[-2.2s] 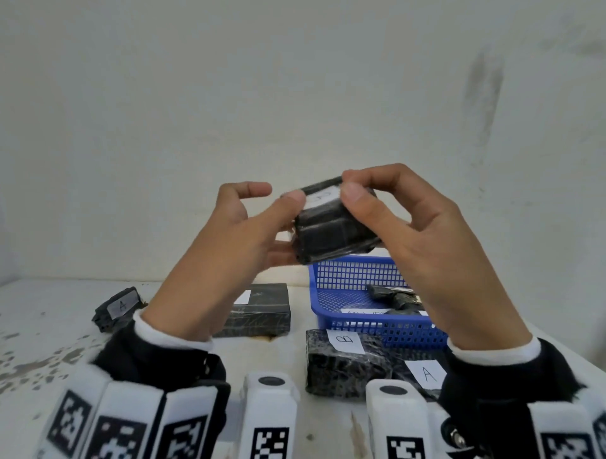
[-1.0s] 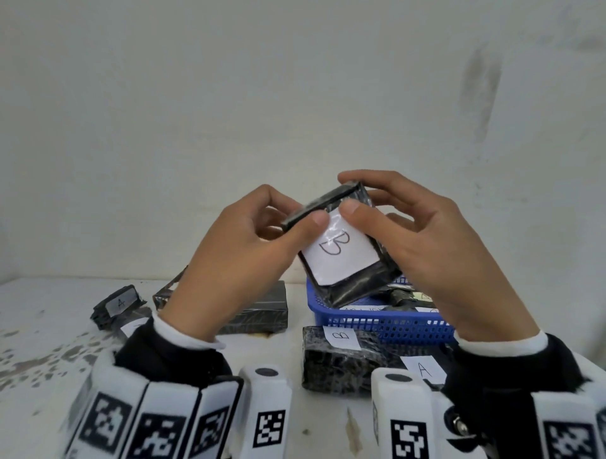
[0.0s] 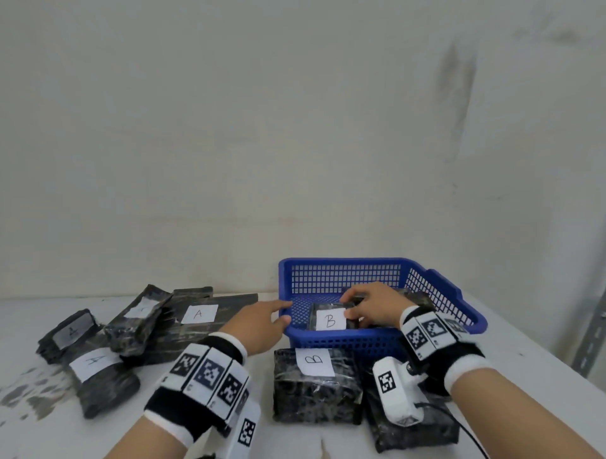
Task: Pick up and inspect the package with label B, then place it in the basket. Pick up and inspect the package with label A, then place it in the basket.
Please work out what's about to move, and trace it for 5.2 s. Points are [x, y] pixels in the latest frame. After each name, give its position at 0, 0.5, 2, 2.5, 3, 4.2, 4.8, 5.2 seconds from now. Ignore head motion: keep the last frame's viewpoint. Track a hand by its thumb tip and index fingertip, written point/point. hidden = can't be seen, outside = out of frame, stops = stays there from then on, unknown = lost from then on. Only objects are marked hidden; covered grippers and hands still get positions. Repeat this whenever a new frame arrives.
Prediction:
small square black package labeled B: [332, 318] [322, 329] stops
oblong black package with torn A label: [138, 319] [138, 319] [241, 244] [237, 255] [244, 251] [236, 262] [226, 238] [233, 253]
left hand: [290, 313]/[293, 297] [254, 303]/[238, 293] [190, 222]/[217, 221] [197, 268]/[219, 234] [229, 250]/[211, 233] [210, 218]/[213, 229] [181, 242]/[193, 201] [226, 257]/[200, 216]
right hand: [346, 315]/[341, 310] [346, 309]/[340, 307] [290, 253]/[283, 205] [278, 266]/[271, 230] [251, 266]/[275, 232] [267, 234]/[268, 210] [271, 251]/[261, 217] [242, 277]/[255, 242]

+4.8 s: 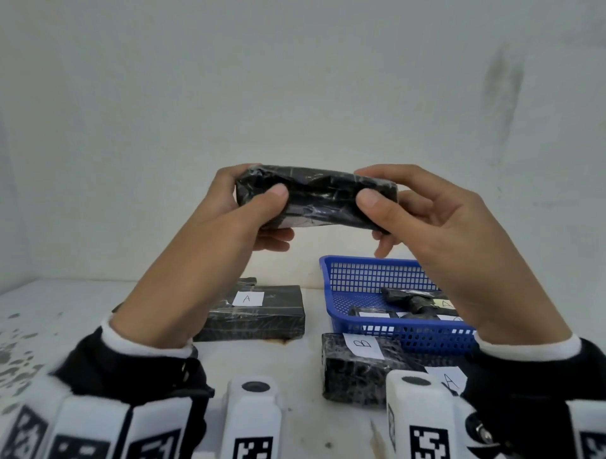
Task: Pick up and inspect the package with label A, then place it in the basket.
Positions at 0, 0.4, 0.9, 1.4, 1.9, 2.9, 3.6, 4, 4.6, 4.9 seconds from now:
oblong black package with torn A label: [317, 197] [321, 212] [326, 214] [322, 211] [321, 207] [323, 204] [322, 215] [334, 219] [335, 199] [331, 210]
left hand: [284, 196]/[279, 172] [316, 213]/[288, 183] [322, 206]/[291, 193] [315, 191]/[295, 187] [272, 189]/[296, 189] [300, 199]/[282, 173] [305, 206]/[293, 192] [317, 186]/[303, 197] [295, 189]/[299, 190] [285, 182]/[293, 202]
right hand: [367, 201]/[348, 180] [336, 226]/[340, 202] [337, 214]/[345, 210] [355, 200]/[350, 167] [376, 197]/[351, 165] [368, 196]/[357, 160] [355, 203]/[352, 201] [340, 216]/[367, 214] [370, 200]/[363, 167] [377, 189]/[365, 198]

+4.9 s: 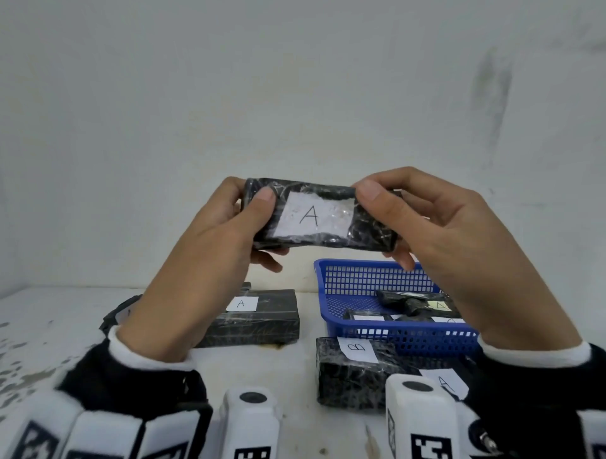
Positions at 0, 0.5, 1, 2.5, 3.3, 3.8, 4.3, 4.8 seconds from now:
oblong black package with torn A label: [320, 214] [328, 229] [318, 219] [329, 230] [314, 220] [316, 211] [322, 238] [324, 231]
left hand: [274, 187]/[283, 207] [305, 198]/[295, 212] [295, 195]/[282, 183] [321, 218]/[317, 181] [303, 215]/[298, 195] [309, 212]/[296, 169] [315, 212]/[313, 191] [310, 218]/[317, 195]
right hand: [364, 193]/[353, 202] [329, 231]/[355, 226] [350, 206]/[347, 155] [341, 220]/[333, 178] [317, 228]/[323, 197] [323, 228]/[340, 159] [333, 214]/[316, 188] [340, 204]/[326, 194]

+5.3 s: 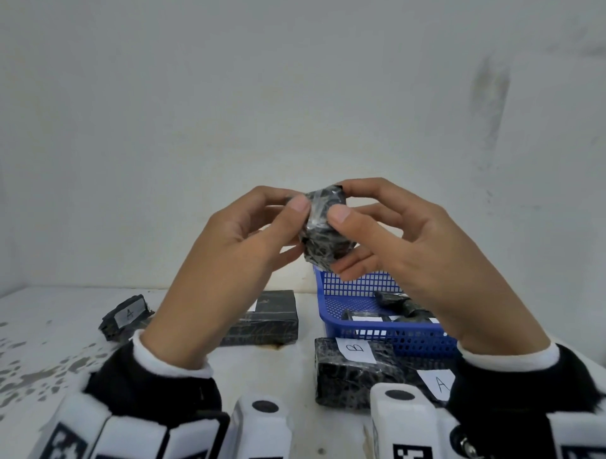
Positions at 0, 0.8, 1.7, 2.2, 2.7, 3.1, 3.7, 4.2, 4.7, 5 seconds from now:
oblong black package with torn A label: [326, 227] [313, 214] [336, 259] [331, 249] [332, 244] [317, 226] [353, 255] [368, 302] stops
rounded black package with wide A label: [149, 335] [149, 335] [149, 335] [149, 335] [149, 335] [149, 335] [149, 335] [149, 335] [149, 335] [153, 347]
left hand: [308, 203]/[320, 210] [301, 219]/[301, 192] [314, 204]/[310, 236] [308, 207]/[310, 226] [311, 211]/[324, 215] [311, 210]/[289, 206] [316, 248]/[303, 254] [327, 297]/[324, 285] [253, 293]/[260, 306] [180, 351]/[143, 325]
right hand: [334, 216]/[318, 198] [320, 243]/[339, 152] [333, 213]/[327, 198] [335, 219]/[335, 191] [333, 217]/[330, 206] [358, 206]/[335, 187] [380, 261]/[375, 251] [395, 305]/[389, 298] [376, 290]/[375, 287] [337, 310]/[336, 315]

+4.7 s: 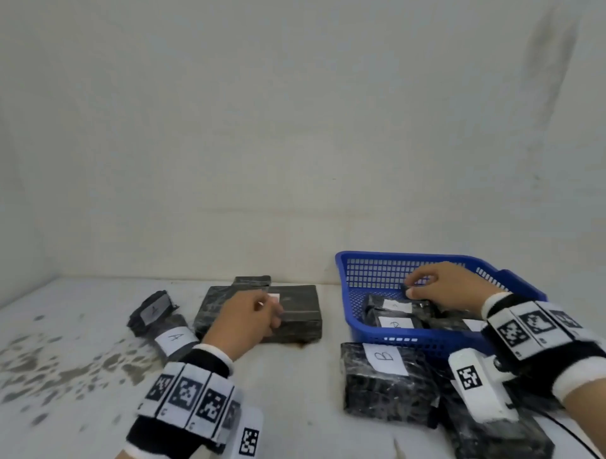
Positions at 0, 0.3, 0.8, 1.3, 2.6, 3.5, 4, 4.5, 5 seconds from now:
rounded black package with wide A label: [176, 342] [177, 353] [177, 355] [169, 341] [383, 250] [389, 255] [384, 254] [389, 271] [373, 247]
left hand: [274, 298]/[282, 311] [203, 355]/[165, 325] [186, 331]/[149, 330] [164, 316]/[150, 302] [342, 249]/[303, 174] [369, 239]/[320, 206] [290, 206]/[321, 213] [346, 230]/[332, 219] [329, 231]/[314, 208]
right hand: [405, 291]/[404, 288] [363, 316]/[362, 321] [362, 318]/[358, 322] [352, 302]/[348, 291] [434, 253]/[423, 181] [395, 251]/[423, 176] [460, 215]/[431, 192] [427, 227]/[432, 213] [407, 227]/[408, 178]

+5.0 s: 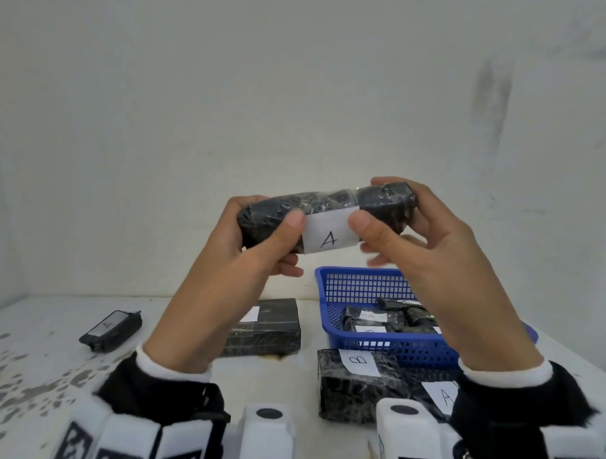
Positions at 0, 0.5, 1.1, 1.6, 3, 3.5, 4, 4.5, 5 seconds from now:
left hand: [298, 219]/[288, 207] [288, 206]/[287, 212] [300, 208]/[290, 205] [323, 233]/[281, 191] [313, 208]/[279, 203] [284, 203]/[280, 213] [288, 202]/[276, 200] [311, 215]/[286, 206] [288, 202]/[278, 209]
right hand: [361, 217]/[365, 182] [370, 206]/[357, 209] [350, 227]/[357, 200] [366, 219]/[384, 167] [369, 210]/[388, 151] [385, 193]/[379, 187] [362, 204]/[361, 200] [348, 221]/[374, 200] [379, 199]/[360, 201]

